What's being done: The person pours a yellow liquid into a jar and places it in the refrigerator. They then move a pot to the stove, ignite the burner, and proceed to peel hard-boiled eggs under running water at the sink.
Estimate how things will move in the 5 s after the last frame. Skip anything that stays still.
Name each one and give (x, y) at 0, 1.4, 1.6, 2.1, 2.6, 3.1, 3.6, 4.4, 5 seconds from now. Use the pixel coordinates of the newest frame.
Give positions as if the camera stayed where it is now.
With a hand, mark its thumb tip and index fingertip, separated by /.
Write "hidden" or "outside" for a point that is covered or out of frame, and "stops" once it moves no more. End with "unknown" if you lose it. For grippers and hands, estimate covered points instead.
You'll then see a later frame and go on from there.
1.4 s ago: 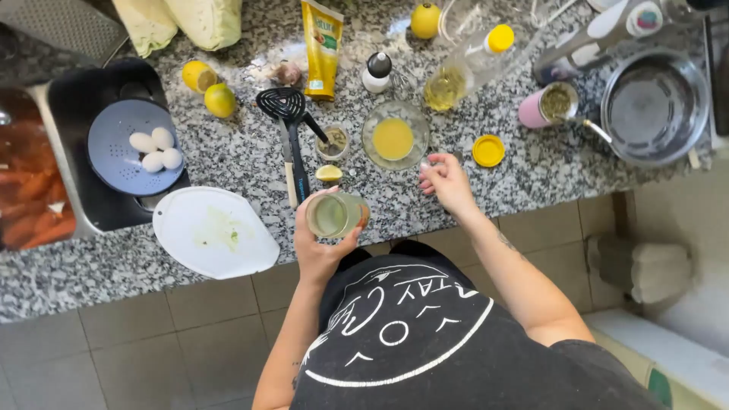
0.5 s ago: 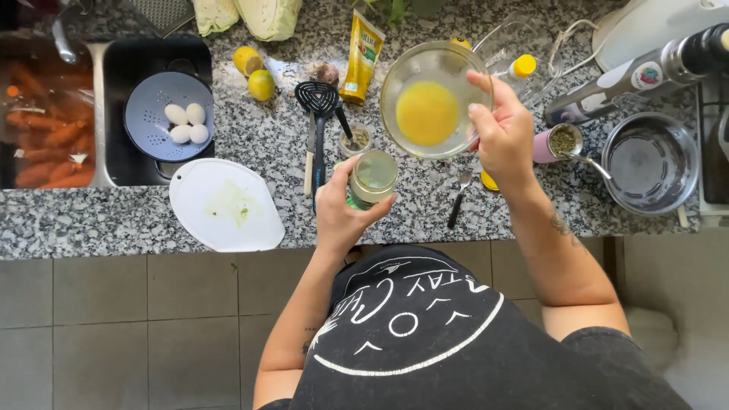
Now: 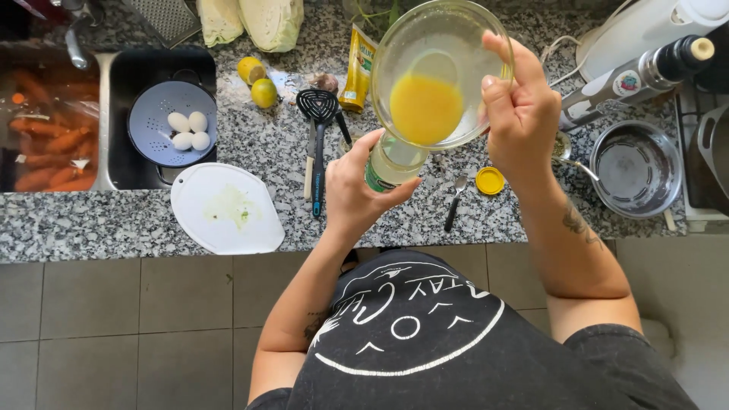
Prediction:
glass jar with green label: (393, 164) (417, 154) (418, 153) (418, 151) (419, 150) (419, 150) (418, 150) (408, 151) (389, 143)
clear glass bowl: (442, 75) (486, 61) (486, 61) (483, 72) (481, 74) (479, 76) (476, 77) (438, 94) (451, 63)
left hand: (418, 182)/(384, 134) (442, 181)/(403, 122) (445, 180)/(406, 120) (445, 179)/(405, 117) (445, 178)/(405, 117) (445, 177)/(404, 116) (444, 177)/(404, 118) (435, 175)/(394, 127) (414, 165)/(379, 119)
right hand: (493, 79)/(490, 40) (573, 66)/(601, 15) (586, 73)/(609, 28) (577, 104)/(606, 55) (589, 114)/(607, 67) (592, 122)/(609, 73) (583, 119)/(601, 75) (545, 111)/(516, 83) (517, 44)/(516, 7)

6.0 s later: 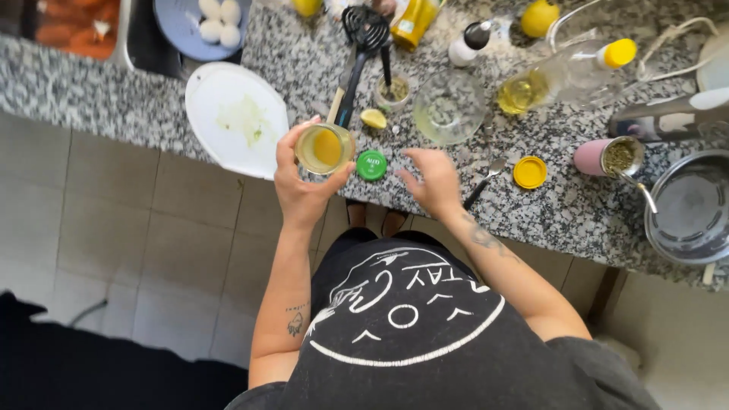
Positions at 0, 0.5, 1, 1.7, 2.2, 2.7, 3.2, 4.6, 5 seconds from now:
glass jar with green label: (323, 148) (230, 232) (18, 329) outside outside outside outside hidden hidden
green jar lid: (371, 165) (334, 171) outside outside outside outside outside hidden hidden
left hand: (355, 163)/(307, 122) (269, 238)/(205, 211) (50, 334)/outside outside outside outside outside outside outside
right hand: (397, 167)/(401, 149) (340, 184)/(336, 151) outside outside outside outside outside outside outside

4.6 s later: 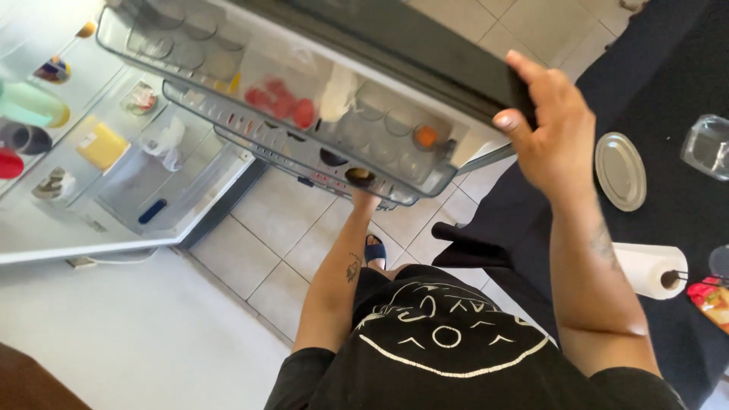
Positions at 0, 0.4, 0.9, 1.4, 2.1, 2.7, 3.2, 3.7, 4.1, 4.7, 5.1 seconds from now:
gray refrigerator door: (330, 97) (278, 134) (214, 192) (154, 207) (130, 120) hidden hidden hidden hidden hidden hidden
left hand: (383, 171)/(374, 165) (342, 190)/(330, 180) (241, 281)/(222, 273) (262, 347)/(255, 332) (280, 192)/(268, 197) (361, 18)/(355, 26) outside outside outside outside outside
right hand: (503, 116)/(513, 56) (423, 300)/(437, 208) outside/(268, 333) outside/(134, 408) (485, 6)/(477, 0) outside outside outside outside outside outside

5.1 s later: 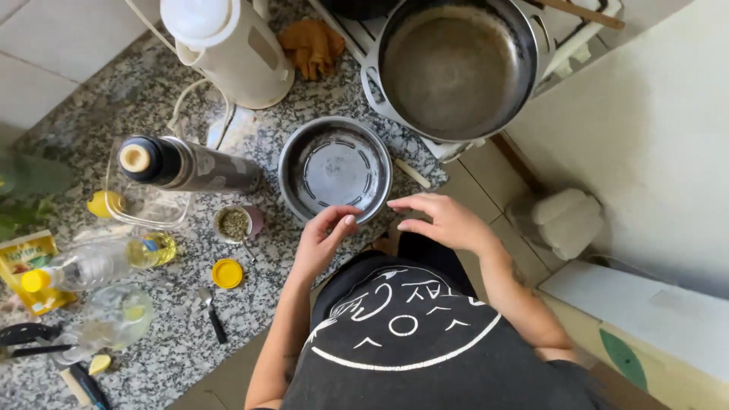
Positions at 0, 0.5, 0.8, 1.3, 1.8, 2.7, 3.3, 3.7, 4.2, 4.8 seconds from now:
wide two-handled pan: (456, 66) (456, 66) (456, 66) (454, 80) (458, 79) (616, 244) (579, 233) (555, 209) (535, 206) (527, 129)
dark round pan with silver rim: hidden hidden hidden hidden hidden hidden hidden hidden (471, 139) (532, 186)
oven door: hidden hidden hidden hidden hidden (523, 132) (512, 177) (546, 136) stops
left hand: (355, 219)/(362, 211) (333, 224)/(336, 218) (368, 202)/(367, 197) (411, 162)/(412, 160) (423, 209)/(425, 207) (440, 172)/(446, 168) (501, 241)/(506, 241) (446, 116)/(445, 114) (475, 153)/(471, 155) (517, 236)/(515, 229)
right hand: (397, 226)/(390, 203) (377, 35)/(367, 17) outside (548, 46)/(557, 58) (545, 95)/(529, 100) (629, 319)/(639, 321) (598, 297)/(609, 300) (575, 259)/(581, 258) (559, 254)/(562, 249) (543, 232)/(544, 232)

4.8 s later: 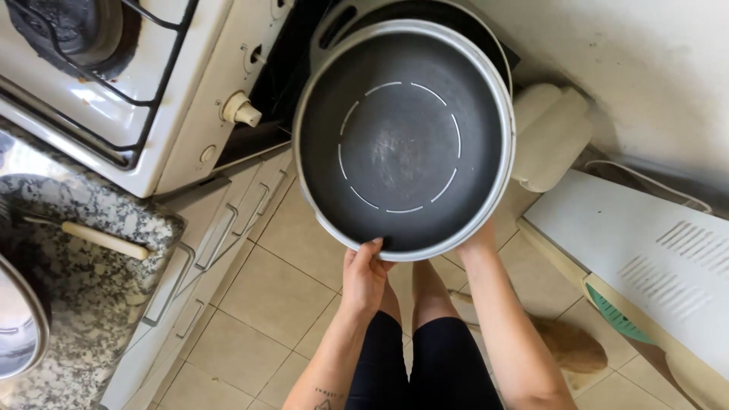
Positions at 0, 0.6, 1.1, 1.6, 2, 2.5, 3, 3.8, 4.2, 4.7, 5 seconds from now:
wide two-handled pan: (399, 14) hidden hidden (321, 26) (305, 36) (305, 36) hidden hidden hidden hidden hidden
dark round pan with silver rim: (403, 139) (322, 79) (309, 50) (296, 50) (278, 49) hidden hidden hidden hidden hidden hidden
oven door: (294, 68) (294, 68) (294, 68) (294, 68) (387, 83) (322, 109) (285, 73) (310, 60) stops
white cutlery drawer: (177, 268) (177, 268) (177, 268) (177, 268) (177, 268) hidden hidden (234, 338) (236, 327) stops
left hand: (379, 242)/(379, 227) (314, 161)/(316, 148) (261, 88)/(268, 84) (281, 99)/(279, 98) (294, 178)/(288, 182) (273, 338)/(282, 339) (227, 279)/(207, 274) outside/(295, 406) outside/(350, 404) outside outside/(277, 392)
right hand: (454, 194)/(458, 191) (376, 124)/(378, 113) (296, 61)/(293, 41) (440, 182)/(441, 180) (440, 155)/(423, 165) (398, 145)/(383, 180) (291, 88)/(284, 116) (254, 381)/(251, 393) (295, 365)/(309, 343) (272, 406)/(293, 364) outside

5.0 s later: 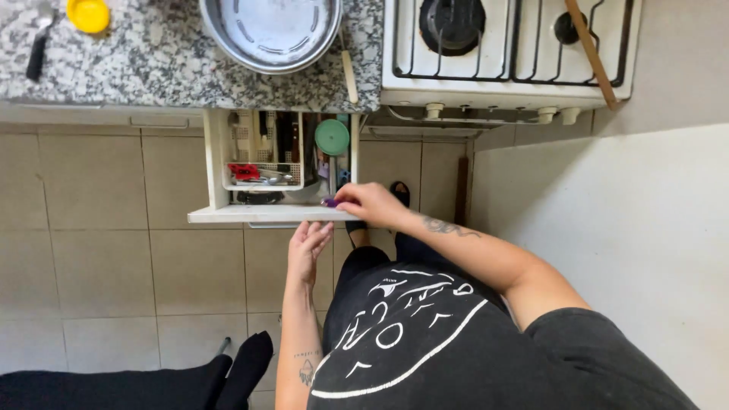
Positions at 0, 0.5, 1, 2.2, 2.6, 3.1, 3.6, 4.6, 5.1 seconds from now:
purple lighter: (333, 203) (528, 99) outside (560, 20) (607, 3) (575, 1) (559, 9) (567, 8) (574, 32)
left hand: (328, 229)/(313, 214) (439, 127)/(424, 127) (430, 108)/(447, 113) (423, 113)/(439, 115) stops
right hand: (338, 207)/(333, 199) (522, 108)/(521, 93) (502, 4)/(526, 1) (564, 2)/(564, 41) outside/(596, 30) outside/(567, 28) outside/(555, 30) outside/(559, 27) (583, 11)/(567, 47)

